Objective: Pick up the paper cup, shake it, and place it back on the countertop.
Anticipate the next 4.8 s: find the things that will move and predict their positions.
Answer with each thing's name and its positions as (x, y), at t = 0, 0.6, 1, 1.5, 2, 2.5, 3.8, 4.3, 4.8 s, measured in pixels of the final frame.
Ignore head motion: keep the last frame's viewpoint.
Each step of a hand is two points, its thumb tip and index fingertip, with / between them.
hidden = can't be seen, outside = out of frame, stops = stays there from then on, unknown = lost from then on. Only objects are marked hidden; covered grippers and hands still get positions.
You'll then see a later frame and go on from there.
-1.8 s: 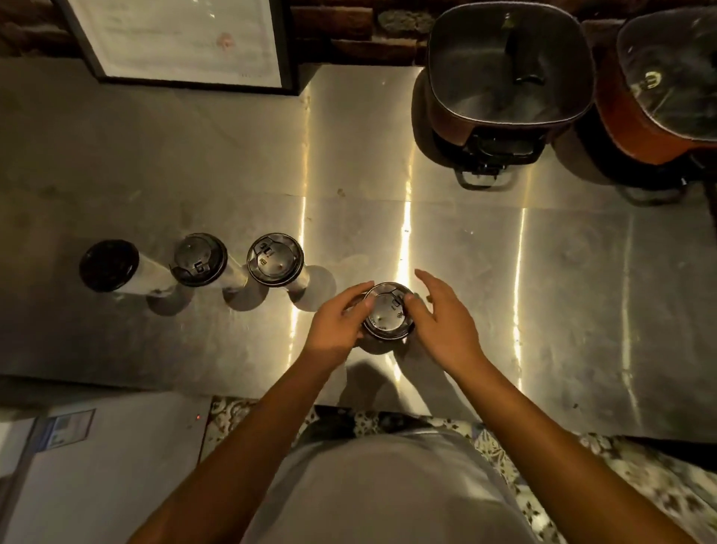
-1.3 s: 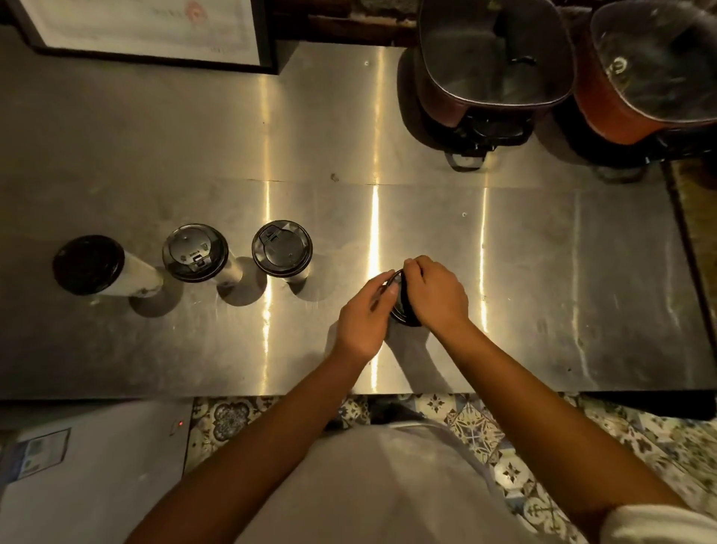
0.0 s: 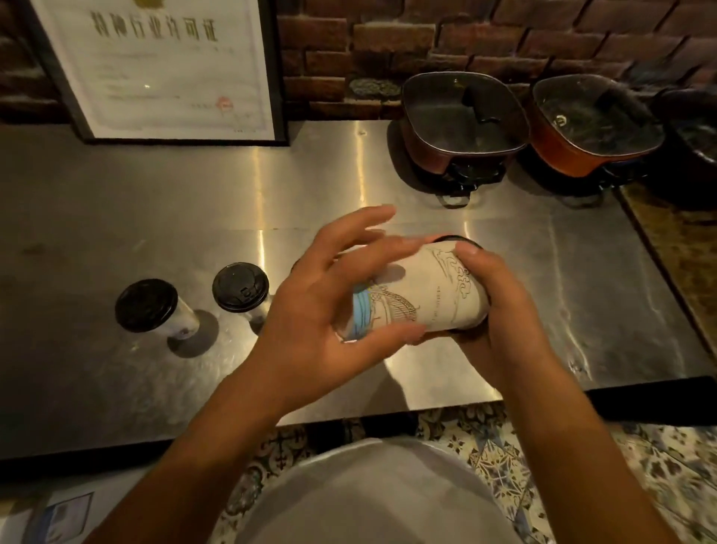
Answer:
white printed paper cup with black lid: (414, 288) (377, 284) (384, 289) (392, 269) (378, 281) (378, 278) (368, 283) (368, 292) (364, 285)
left hand: (420, 322)/(413, 241) (324, 256)/(339, 253) (352, 294)/(351, 246) (365, 285)/(348, 216) (319, 241)/(340, 259) (288, 236)/(325, 244) (318, 251)/(325, 255) (342, 280)/(335, 260) (334, 260)/(328, 254)
right hand: (457, 247)/(419, 249) (419, 272)/(423, 217) (446, 233)/(408, 236) (465, 221)/(433, 225) (419, 268)/(419, 219) (428, 264)/(423, 221) (429, 250)/(405, 231) (417, 236)/(382, 259) (416, 252)/(397, 234)

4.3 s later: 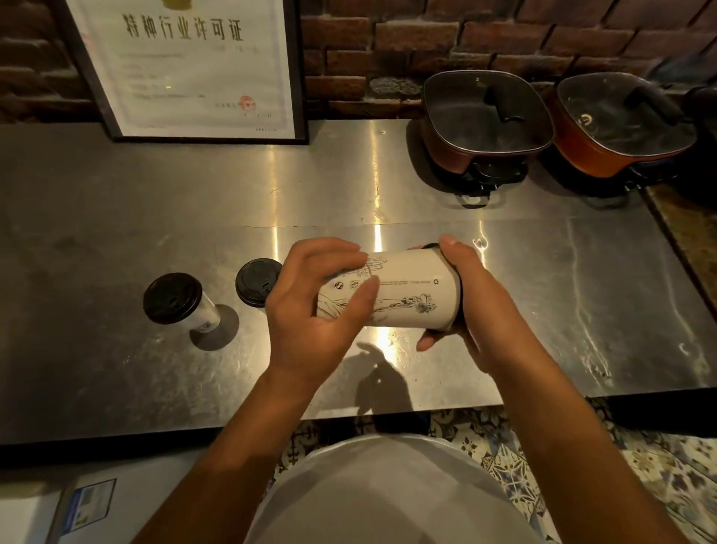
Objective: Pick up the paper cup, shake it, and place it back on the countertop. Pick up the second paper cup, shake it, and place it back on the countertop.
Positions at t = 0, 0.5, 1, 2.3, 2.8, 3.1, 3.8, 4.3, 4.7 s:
white printed paper cup with black lid: (391, 289) (387, 282) (391, 294) (455, 278) (470, 295) (469, 296) (489, 290) stops
left hand: (371, 275)/(364, 255) (363, 256)/(356, 249) (354, 253)/(363, 261) (452, 263)/(452, 240) (470, 278)/(471, 261) (474, 278)/(468, 262) (334, 313)/(334, 296) (323, 278)/(302, 255) (324, 273)/(317, 253)
right hand: (445, 233)/(408, 256) (445, 249)/(424, 231) (424, 282)/(425, 235) (490, 265)/(485, 238) (498, 281)/(491, 260) (497, 281)/(491, 260) (445, 241)/(452, 204) (359, 259)/(356, 234) (352, 265)/(344, 247)

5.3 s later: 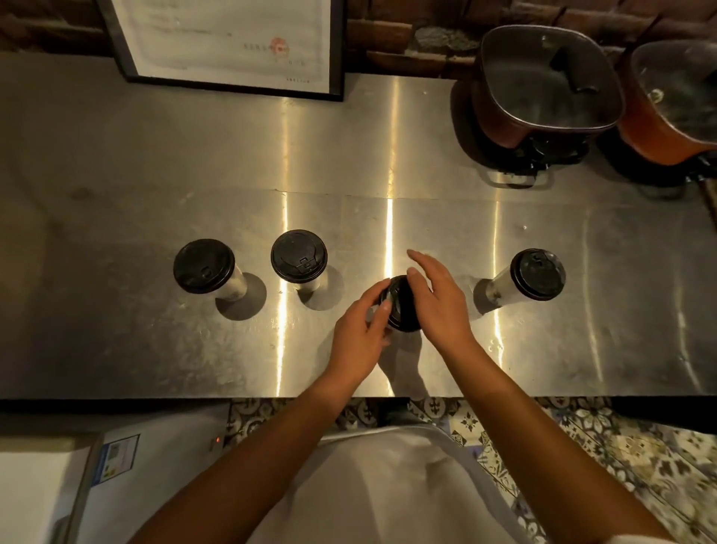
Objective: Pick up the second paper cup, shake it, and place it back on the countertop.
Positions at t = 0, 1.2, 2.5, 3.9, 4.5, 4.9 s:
white printed paper cup with black lid: (401, 304) (396, 306) (500, 253) (500, 258) (504, 260) (497, 258)
left hand: (388, 299)/(388, 277) (379, 300)/(384, 281) (555, 275)/(554, 209) (549, 284)/(528, 242) (557, 289)/(533, 214) (526, 249)/(494, 233)
right hand: (414, 270)/(408, 252) (390, 302)/(400, 268) (575, 201)/(536, 207) (606, 201)/(566, 186) (602, 209)/(566, 201) (612, 203)/(579, 189)

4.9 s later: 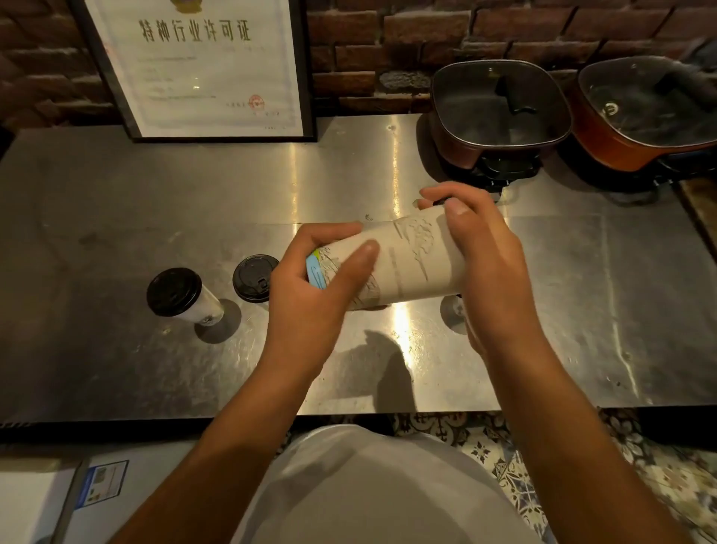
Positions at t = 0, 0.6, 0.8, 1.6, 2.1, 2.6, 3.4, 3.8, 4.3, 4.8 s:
white printed paper cup with black lid: (392, 260) (392, 261) (383, 262) (392, 259) (401, 265) (392, 266) (398, 269) (401, 258) (415, 261) (393, 263)
left hand: (372, 243)/(359, 234) (380, 252)/(360, 228) (344, 232)/(356, 244) (368, 286)/(345, 206) (381, 270)/(363, 220) (361, 245)/(354, 215) (347, 235)/(368, 251) (335, 224)/(334, 221) (385, 230)/(377, 195) (360, 245)/(370, 211)
right hand: (452, 200)/(426, 191) (451, 209)/(431, 197) (433, 227)/(417, 192) (469, 211)/(438, 193) (469, 218)/(441, 201) (457, 222)/(434, 197) (420, 256)/(418, 197) (439, 262)/(453, 187) (403, 287)/(429, 204) (414, 268)/(409, 233)

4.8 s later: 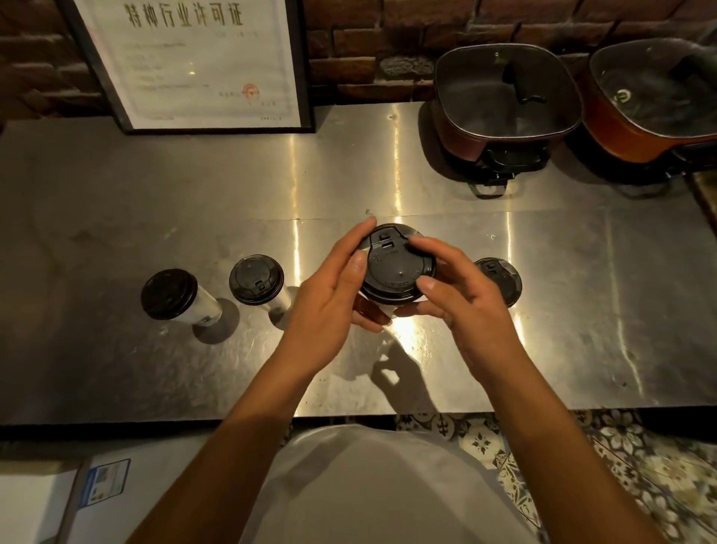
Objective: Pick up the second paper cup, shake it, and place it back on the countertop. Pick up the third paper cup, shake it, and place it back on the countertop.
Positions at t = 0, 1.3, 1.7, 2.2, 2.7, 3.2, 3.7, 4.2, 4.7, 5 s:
white printed paper cup with black lid: (395, 270) (396, 290) stops
white printed paper cup with black lid: (260, 284) (260, 284) (260, 284) (254, 281) (286, 311) (279, 314) (280, 318) (293, 320) (312, 341) (333, 363)
left hand: (360, 254)/(371, 216) (277, 288)/(274, 260) (232, 284)/(220, 256) (234, 274)/(233, 249) (260, 302)/(271, 280) (262, 306)/(268, 282) (262, 312)/(268, 288) (265, 314)/(279, 305) (267, 316)/(279, 303) (285, 337)/(292, 321)
right hand: (417, 277)/(413, 240) (392, 290)/(401, 250) (295, 275)/(293, 239) (267, 274)/(273, 251) (293, 301)/(305, 282) (287, 280)/(288, 289) (296, 280)/(299, 295) (267, 288)/(311, 283) (333, 309)/(329, 312) (371, 342)/(380, 282)

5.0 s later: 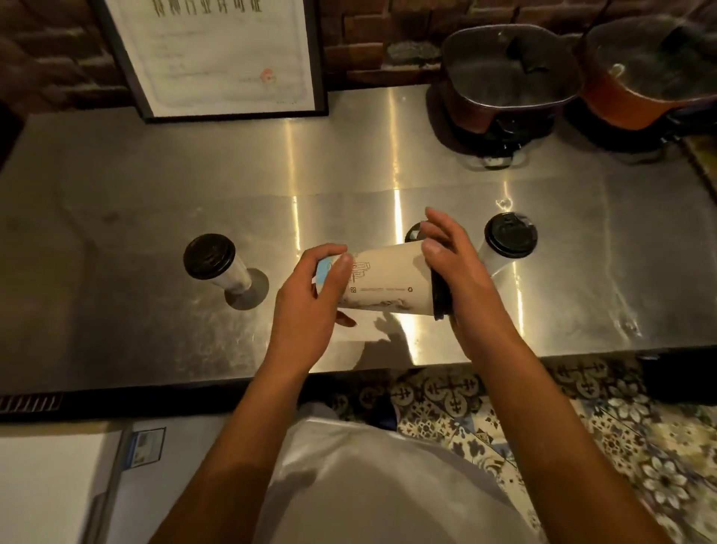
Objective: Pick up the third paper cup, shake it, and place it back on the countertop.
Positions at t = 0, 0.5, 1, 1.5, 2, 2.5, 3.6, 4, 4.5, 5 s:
white printed paper cup with black lid: (387, 279) (422, 250) (437, 228) (399, 231) (409, 243) (396, 246) (421, 252) (403, 261) (407, 258) (417, 261)
left hand: (344, 256)/(345, 250) (411, 253)/(394, 198) (434, 236)/(413, 188) (342, 194)/(358, 191) (397, 242)/(381, 207) (338, 206)/(350, 211) (421, 277)/(414, 221) (359, 220)/(375, 231) (369, 220)/(386, 223) (403, 266)/(399, 224)
right hand: (428, 243)/(424, 208) (469, 204)/(435, 195) (475, 176)/(444, 167) (441, 203)/(433, 171) (456, 201)/(424, 188) (421, 247)/(429, 189) (458, 205)/(433, 202) (434, 246)/(431, 199) (447, 229)/(443, 193) (456, 219)/(442, 206)

